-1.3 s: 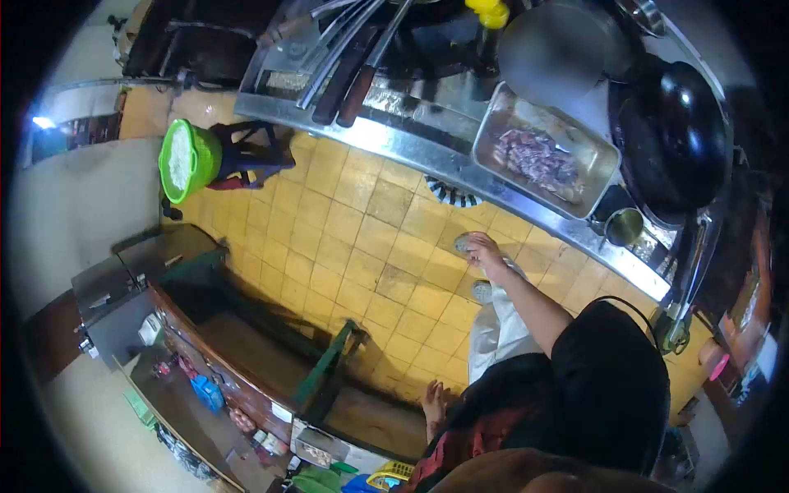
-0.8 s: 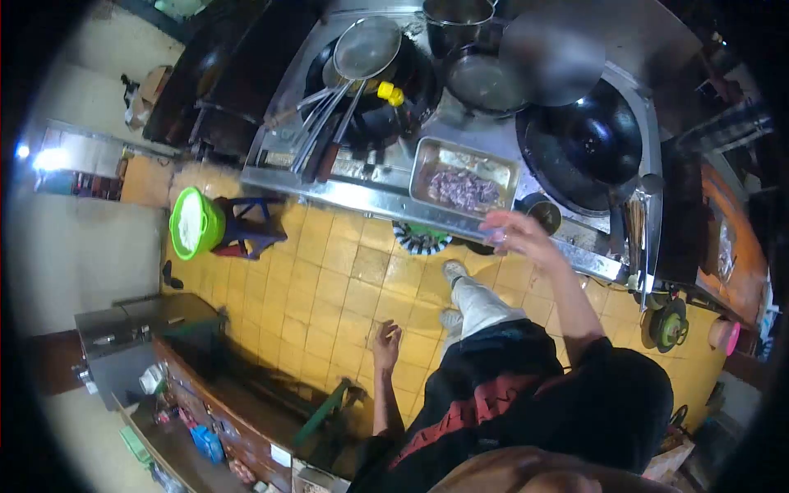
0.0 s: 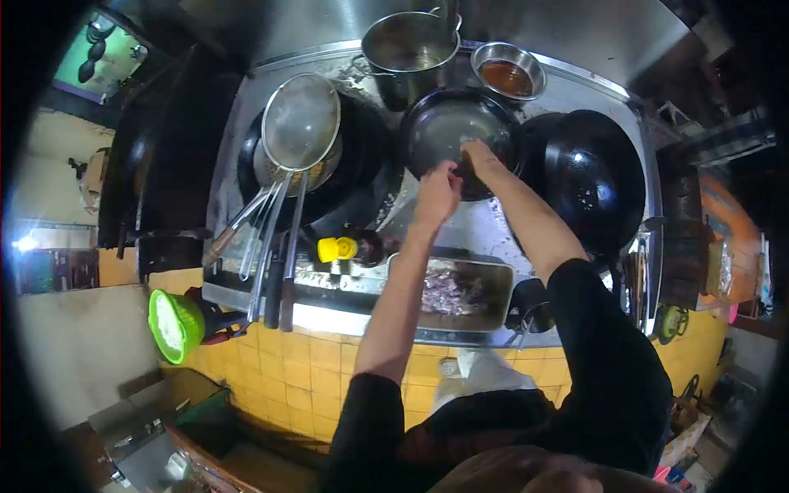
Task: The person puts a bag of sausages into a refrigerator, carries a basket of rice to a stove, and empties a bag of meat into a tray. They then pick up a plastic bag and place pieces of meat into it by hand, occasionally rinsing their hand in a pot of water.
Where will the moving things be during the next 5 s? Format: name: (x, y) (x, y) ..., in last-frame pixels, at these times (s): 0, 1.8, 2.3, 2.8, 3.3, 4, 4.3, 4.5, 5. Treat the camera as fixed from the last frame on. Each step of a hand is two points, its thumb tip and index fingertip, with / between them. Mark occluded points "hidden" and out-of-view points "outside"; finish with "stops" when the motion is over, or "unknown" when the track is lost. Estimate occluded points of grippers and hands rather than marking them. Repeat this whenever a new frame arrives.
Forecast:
left hand: (459, 176)/(455, 163) (669, 384)/(692, 375) (690, 407)/(697, 397) (693, 440)/(695, 437) (695, 423)/(696, 418) (686, 436)/(685, 435) (688, 442)/(685, 441) (685, 457)/(682, 457) (681, 487)/(678, 490)
right hand: (466, 150)/(466, 148) outside outside outside unknown

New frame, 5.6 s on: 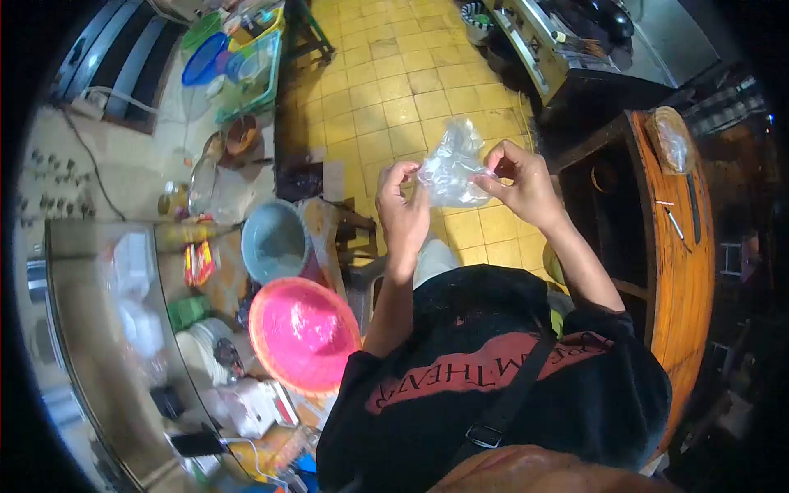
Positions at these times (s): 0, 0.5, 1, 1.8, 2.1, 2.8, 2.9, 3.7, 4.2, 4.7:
clear plastic bag: (454, 166) (441, 55) (424, 6) outside outside outside outside outside outside outside
left hand: (423, 172)/(417, 165) (400, 40)/(400, 34) outside outside outside outside outside outside outside outside
right hand: (480, 176)/(484, 164) (477, 36)/(477, 35) outside outside outside outside outside (499, 14)/(502, 19) (496, 26)/(496, 27) (504, 17)/(502, 16)

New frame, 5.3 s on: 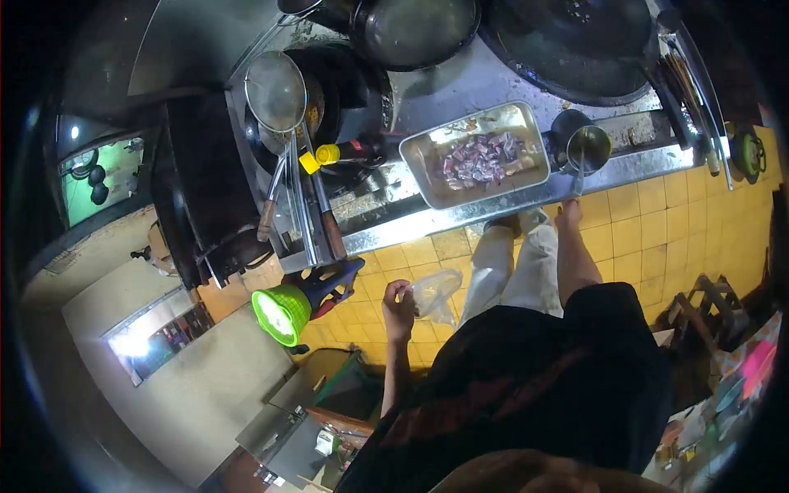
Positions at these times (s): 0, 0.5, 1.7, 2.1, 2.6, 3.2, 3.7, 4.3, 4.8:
clear plastic bag: (434, 293) (433, 285) (421, 260) (402, 279) (406, 282) (406, 267) (409, 256) (402, 262) (409, 278)
handful of raw meat pieces: hidden hidden hidden hidden (462, 170) (468, 169) (470, 161) (423, 99) (352, 0)
left hand: (408, 286)/(407, 283) (406, 278)/(403, 274) (401, 282)/(399, 284) (378, 286)/(384, 287) (385, 289)/(392, 290) (386, 275)/(390, 275) (386, 265)/(390, 264) (375, 276)/(384, 268) (384, 294)/(391, 286)
right hand: (571, 187)/(565, 187) (572, 183)/(566, 180) (469, 229)/(464, 209) (462, 165)/(487, 129) (454, 184)/(450, 172) (452, 154)/(447, 153) (454, 134)/(450, 138) (399, 68)/(396, 77) outside

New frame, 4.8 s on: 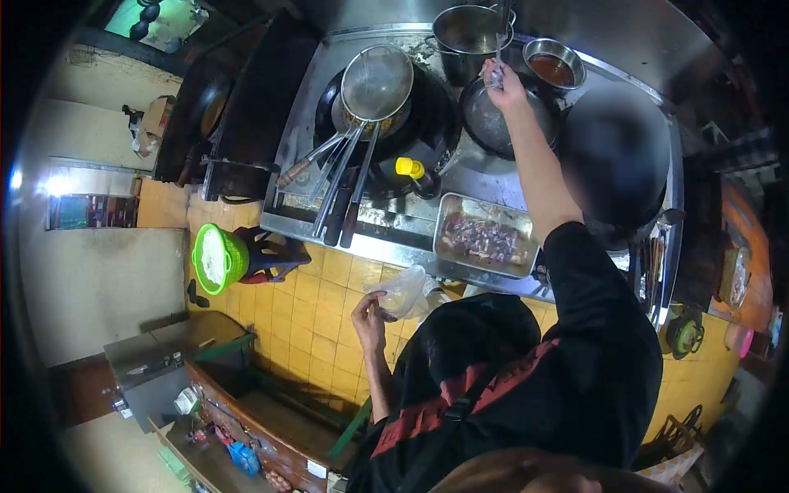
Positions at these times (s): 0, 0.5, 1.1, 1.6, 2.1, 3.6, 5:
clear plastic bag: (402, 292) (399, 291) (402, 287) (405, 288) (404, 291) (404, 277) (460, 219)
handful of raw meat pieces: (496, 78) (494, 77) (494, 73) (496, 71) (497, 70) (496, 70) (540, 195)
left hand: (375, 294)/(384, 291) (373, 294)/(382, 291) (376, 287)/(384, 286) (379, 288)/(387, 287) (379, 290)/(388, 289) (376, 275)/(384, 276) (455, 231)/(452, 203)
right hand: (498, 57)/(490, 57) (498, 58)/(490, 56) (499, 56)/(492, 54) (498, 56)/(492, 53) (496, 54)/(494, 53) (500, 53)/(491, 49) (538, 174)/(532, 174)

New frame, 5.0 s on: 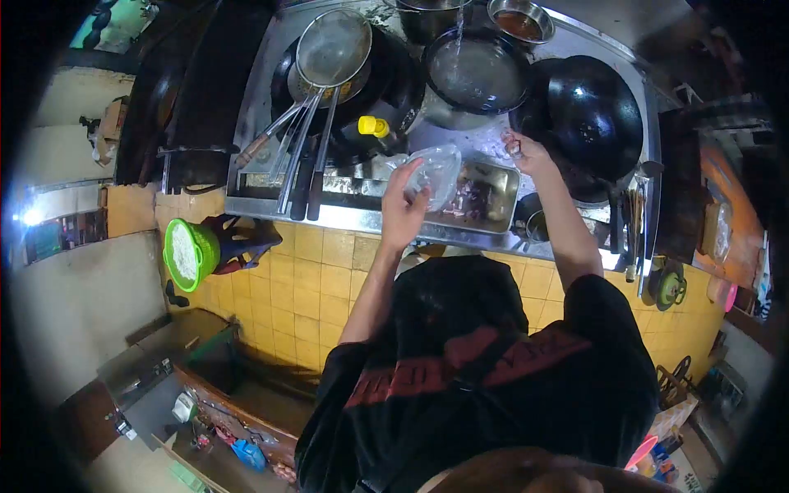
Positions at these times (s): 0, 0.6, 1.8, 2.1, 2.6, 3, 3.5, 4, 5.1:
clear plastic bag: (432, 175) (433, 180) (348, 232) (347, 234) (354, 223) (356, 222) (354, 227) (348, 242) (351, 245)
handful of raw meat pieces: (513, 148) (450, 184) hidden hidden hidden hidden hidden hidden hidden
handful of raw meat pieces: hidden hidden (429, 183) (428, 181) (448, 191) (463, 193) (471, 172) (465, 32) (459, 22)
left hand: (427, 188)/(422, 159) (450, 196)/(443, 156) (342, 252)/(324, 220) (342, 250)/(325, 220) (348, 242)/(333, 211) (351, 242)/(337, 211) (348, 246)/(334, 215) (341, 263)/(324, 236) (343, 268)/(327, 241)
right hand: (509, 127)/(503, 127) (444, 159)/(437, 167) (418, 200)/(427, 178) (420, 199)/(422, 194) (450, 172)/(439, 179) (465, 171)/(453, 175) (469, 143)/(459, 145) (468, 18)/(455, 11) (467, 9)/(453, 1)

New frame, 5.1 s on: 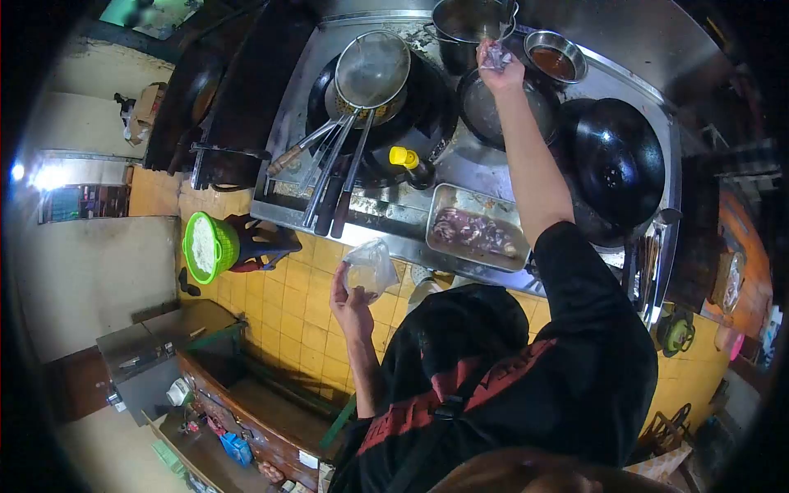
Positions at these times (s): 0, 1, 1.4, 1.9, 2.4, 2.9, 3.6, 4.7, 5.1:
clear plastic bag: (370, 267) (373, 267) (374, 266) (375, 265) (379, 266) (382, 264) (387, 258) stops
left hand: (360, 289)/(348, 261) (363, 287)/(351, 259) (364, 285)/(351, 258) (366, 285)/(354, 258) (366, 284)/(354, 256) (367, 283)/(356, 255) (373, 276)/(359, 246) stops

